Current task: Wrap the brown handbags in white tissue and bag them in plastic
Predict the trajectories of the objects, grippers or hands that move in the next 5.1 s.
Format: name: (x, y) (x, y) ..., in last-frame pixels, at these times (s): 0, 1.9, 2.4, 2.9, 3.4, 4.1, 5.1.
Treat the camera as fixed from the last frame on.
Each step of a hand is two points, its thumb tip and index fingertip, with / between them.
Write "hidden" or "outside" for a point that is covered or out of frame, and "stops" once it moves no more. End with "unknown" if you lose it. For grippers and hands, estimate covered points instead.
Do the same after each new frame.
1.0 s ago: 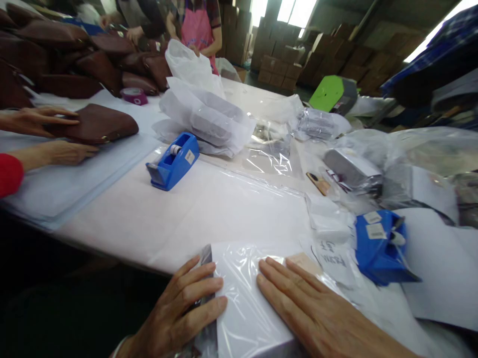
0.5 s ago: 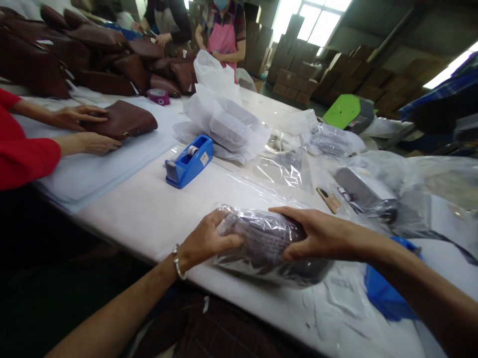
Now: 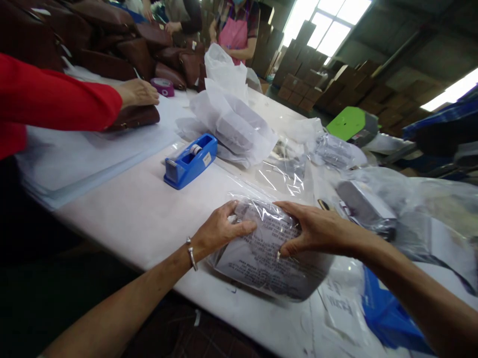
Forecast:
plastic-bagged handbag with printed text: (267, 249) (289, 296) (316, 321) (322, 313) (296, 268) (297, 285) (296, 300)
left hand: (255, 223)/(251, 210) (239, 317)/(256, 293) (284, 352)/(286, 292) (286, 339)/(285, 261) (272, 260)/(280, 221) (243, 235)/(245, 215) (249, 237)/(248, 226)

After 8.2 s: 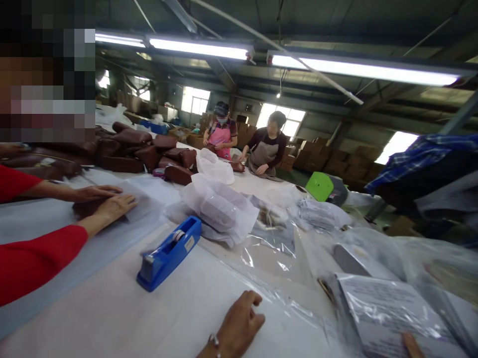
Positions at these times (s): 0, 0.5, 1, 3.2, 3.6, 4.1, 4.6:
tissue-wrapped handbag: (220, 209) (220, 209) (222, 209) hidden outside outside outside
left hand: (258, 318)/(261, 305) (255, 301)/(257, 301) (216, 220)/(215, 222) outside/(327, 349) outside outside outside

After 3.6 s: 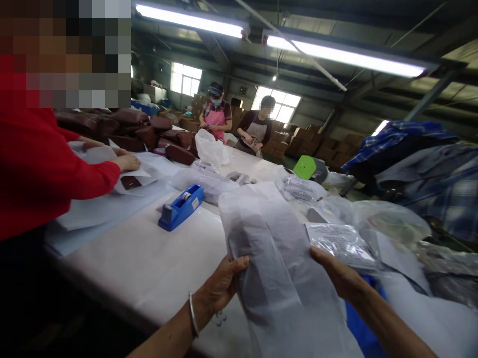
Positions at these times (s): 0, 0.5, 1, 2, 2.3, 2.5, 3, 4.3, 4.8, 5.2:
tissue-wrapped handbag: (270, 264) (262, 278) (247, 280) (242, 280) (245, 284) (245, 285) (247, 269) stops
left hand: (250, 262)/(255, 255) (237, 269)/(240, 267) (236, 286)/(242, 302) (223, 258)/(224, 241) (229, 239)/(228, 229) (224, 243)/(221, 235) (239, 219)/(244, 215) (250, 226)/(247, 225) (245, 223)/(242, 222) (222, 223)/(222, 224)
right hand: (308, 247)/(292, 248) (289, 262)/(273, 252) (271, 247)/(261, 249) (260, 295)/(267, 263) (284, 271)/(285, 261) (281, 272)/(280, 262) (270, 222)/(266, 222) (252, 231)/(256, 228) (267, 231)/(266, 234) (279, 243)/(281, 246)

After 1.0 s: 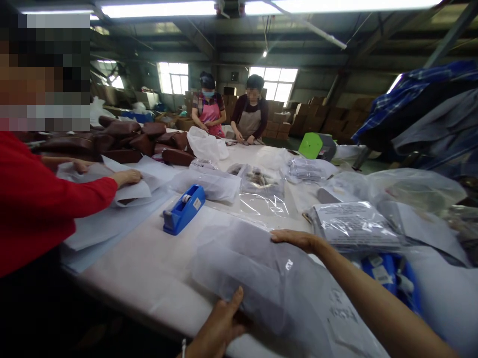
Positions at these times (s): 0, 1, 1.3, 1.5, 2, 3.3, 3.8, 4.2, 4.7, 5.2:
tissue-wrapped handbag: (254, 276) (250, 277) (254, 279) (255, 280) (256, 263) stops
left hand: (241, 285)/(251, 299) (227, 257)/(228, 238) (231, 236)/(231, 225) (227, 241)/(226, 232) (242, 214)/(247, 208) (255, 218)/(252, 218) (249, 216)/(247, 216) (226, 220)/(227, 220) (233, 208)/(231, 204) (237, 222)/(233, 227)
right hand: (275, 240)/(266, 242) (269, 289)/(274, 257) (294, 262)/(295, 250) (291, 263)/(291, 251) (276, 212)/(271, 211) (259, 222)/(263, 219) (274, 221)/(274, 224) (288, 231)/(291, 234) (293, 221)/(298, 227) (285, 228)/(290, 236)

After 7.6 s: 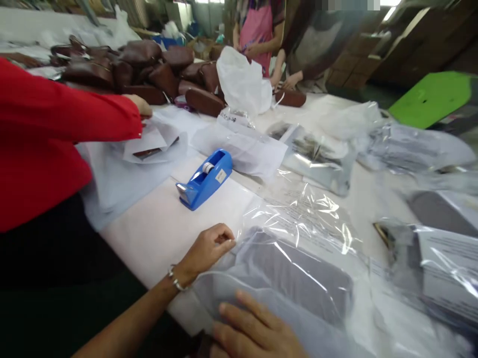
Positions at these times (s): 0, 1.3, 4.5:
tissue-wrapped handbag: (291, 288) (283, 289) (298, 271)
clear plastic bag: (299, 244) (313, 245) (306, 235)
left hand: (234, 242)/(233, 244) (339, 303)/(345, 298) (240, 249)/(246, 248)
right hand: (219, 349)/(208, 343) outside unknown

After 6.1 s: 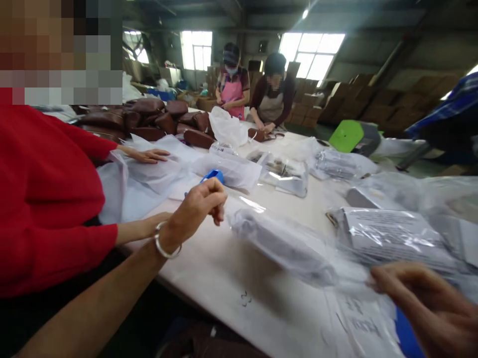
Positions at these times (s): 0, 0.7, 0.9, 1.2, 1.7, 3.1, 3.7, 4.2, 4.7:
tissue-wrapped handbag: (288, 247) (270, 235) (269, 238) (269, 234) (279, 234) (283, 231) (274, 239) (271, 237) (271, 237)
clear plastic bag: (288, 244) (268, 229) (268, 231) (269, 228) (281, 227) (285, 234) (271, 257) (264, 247) (262, 252)
left hand: (227, 199)/(221, 203) (254, 167)/(252, 163) (250, 167)/(247, 163) (252, 195)/(251, 196) (259, 188)/(256, 190) (251, 217)/(248, 219) (232, 268)/(236, 271) (234, 301)/(240, 269) (234, 256)/(240, 257)
right hand: (370, 261)/(376, 271) (253, 214)/(258, 187) (251, 216)/(251, 202) (247, 216)/(248, 208) (282, 228)/(275, 200) (326, 262)/(318, 261) (317, 305)/(299, 292) unknown

